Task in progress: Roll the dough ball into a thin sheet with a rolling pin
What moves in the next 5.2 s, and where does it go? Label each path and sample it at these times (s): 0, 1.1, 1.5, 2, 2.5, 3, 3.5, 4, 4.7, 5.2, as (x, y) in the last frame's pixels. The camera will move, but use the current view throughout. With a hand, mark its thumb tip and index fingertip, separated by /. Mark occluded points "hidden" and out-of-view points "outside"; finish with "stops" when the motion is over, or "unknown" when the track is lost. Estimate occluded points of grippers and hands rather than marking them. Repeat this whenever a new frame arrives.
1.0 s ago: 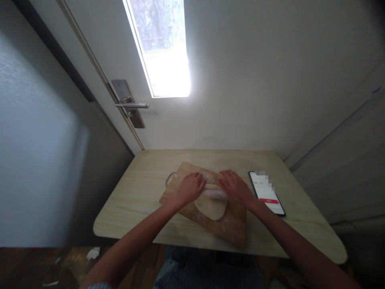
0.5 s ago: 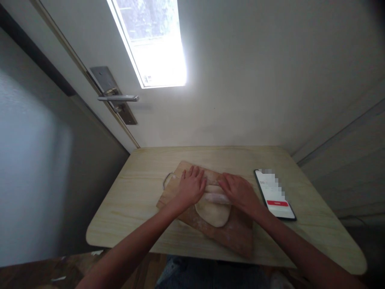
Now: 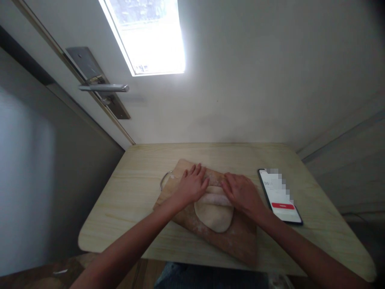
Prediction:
wooden rolling pin: (215, 199) (216, 192) (216, 200) (215, 201) (215, 194) (214, 197) (214, 194) (212, 190) (213, 196) (214, 210)
left hand: (209, 179)/(206, 169) (208, 166)/(204, 170) (207, 183)/(204, 177) (209, 191)/(206, 175) (209, 172)/(206, 162) (207, 178)/(202, 170) (209, 175)/(202, 159) (208, 173)/(197, 157) (207, 177)/(200, 160) (200, 202)/(193, 198)
right hand: (223, 183)/(226, 181) (224, 170)/(228, 173) (226, 187)/(228, 187) (223, 193)/(223, 179) (220, 177)/(222, 166) (221, 185)/(224, 172) (218, 180)/(221, 165) (215, 179)/(220, 164) (220, 181)/(223, 168) (225, 206)/(229, 207)

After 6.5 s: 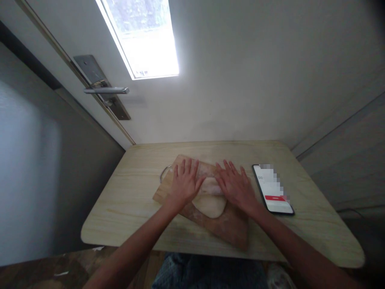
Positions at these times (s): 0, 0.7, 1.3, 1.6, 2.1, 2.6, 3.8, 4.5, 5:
wooden rolling pin: (211, 189) (211, 197) (210, 196) (212, 187) (210, 188) (211, 198) (215, 219) (209, 186) (209, 187)
left hand: (204, 176)/(198, 161) (207, 189)/(201, 167) (202, 190)/(197, 173) (199, 180)/(192, 164) (202, 171)/(196, 158) (199, 190)/(196, 176) (198, 231)/(194, 211) (198, 189)/(196, 183) (203, 178)/(201, 168)
right hand: (218, 178)/(218, 165) (216, 190)/(214, 172) (215, 195)/(215, 176) (217, 176)/(217, 162) (216, 179)/(213, 167) (220, 195)/(218, 180) (225, 229)/(220, 211) (224, 190)/(220, 186) (218, 177)/(219, 170)

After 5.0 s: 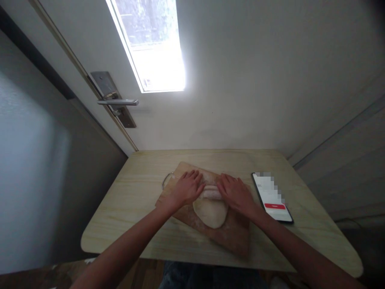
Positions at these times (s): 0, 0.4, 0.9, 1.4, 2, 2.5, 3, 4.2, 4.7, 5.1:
wooden rolling pin: (211, 194) (211, 191) (210, 188) (210, 185) (210, 187) (208, 178) (208, 179) (208, 183) (208, 180) (207, 176)
left hand: (205, 185)/(203, 176) (205, 180)/(202, 172) (203, 171)/(202, 169) (202, 169)/(198, 170) (201, 171)/(198, 160) (201, 158)/(198, 163) (201, 159)/(197, 164) (201, 171)/(198, 161) (201, 165)/(197, 158) (201, 158)/(197, 156)
right hand: (219, 185)/(220, 178) (218, 179)/(220, 175) (219, 173)/(222, 179) (217, 168)/(222, 175) (215, 172)/(216, 162) (213, 159)/(216, 153) (214, 160)/(216, 159) (214, 172)/(212, 163) (212, 166)/(212, 158) (212, 160)/(212, 155)

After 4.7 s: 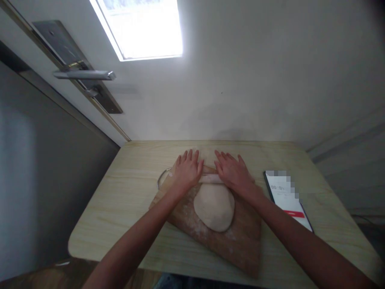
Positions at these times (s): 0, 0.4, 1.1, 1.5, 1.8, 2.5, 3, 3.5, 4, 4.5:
wooden rolling pin: (211, 179) (210, 173) (211, 195) (212, 180) (211, 174) (208, 196) (208, 177) (207, 175) (219, 173) (245, 179)
left hand: (203, 162)/(198, 152) (203, 152)/(199, 149) (206, 196)/(195, 176) (207, 170)/(202, 154) (207, 156)/(201, 144) (205, 207)/(196, 186) (203, 167)/(196, 151) (199, 155)/(190, 143) (213, 241)/(216, 199) (224, 226)/(213, 194)
right hand: (217, 163)/(216, 153) (216, 154)/(216, 148) (225, 194)/(219, 179) (219, 167)/(216, 155) (218, 157)/(218, 148) (222, 199)/(219, 183) (211, 161)/(211, 149) (213, 166)/(216, 163) (223, 176)/(224, 175) (246, 181)/(245, 180)

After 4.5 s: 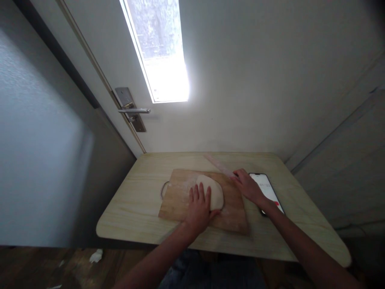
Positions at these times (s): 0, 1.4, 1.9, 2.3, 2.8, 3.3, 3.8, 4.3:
wooden rolling pin: (232, 176) (222, 177) (226, 180) (226, 180) (209, 183) (205, 195) (206, 189) (206, 187)
flattened dough: (209, 193) (208, 194) (208, 195) (211, 196) (206, 203) stops
left hand: (217, 212)/(209, 187) (191, 206)/(186, 186) (208, 183)/(204, 181) (206, 181)/(203, 179) (195, 175)/(193, 173) (196, 190)/(198, 177) (196, 176)/(196, 171) (195, 174)/(195, 172)
right hand: (232, 177)/(232, 177) (223, 179)/(223, 182) (228, 181)/(228, 185) (228, 181)/(228, 185) (215, 189)/(215, 188) (210, 189)/(212, 178) (207, 177)/(208, 167) (209, 172)/(210, 165)

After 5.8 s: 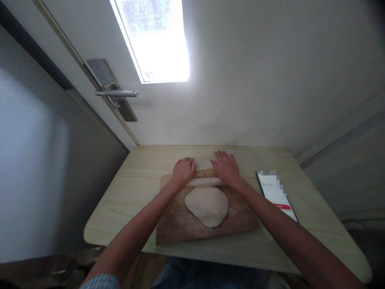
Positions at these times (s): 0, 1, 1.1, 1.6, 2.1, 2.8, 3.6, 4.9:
wooden rolling pin: (206, 181) (207, 194) (207, 193) (206, 186) (205, 180) (205, 194) (203, 184) (201, 191)
left hand: (194, 162)/(194, 163) (195, 188)/(196, 174) (195, 186)/(195, 172) (195, 172)/(194, 163) (193, 161)/(193, 162) (195, 194)/(193, 182) (195, 173)/(190, 160) (195, 192)/(188, 175)
right hand: (212, 160)/(215, 153) (217, 183)/(213, 171) (216, 181)/(212, 170) (211, 170)/(210, 160) (209, 159)/(210, 152) (216, 188)/(214, 178) (208, 170)/(207, 160) (210, 188)/(209, 177)

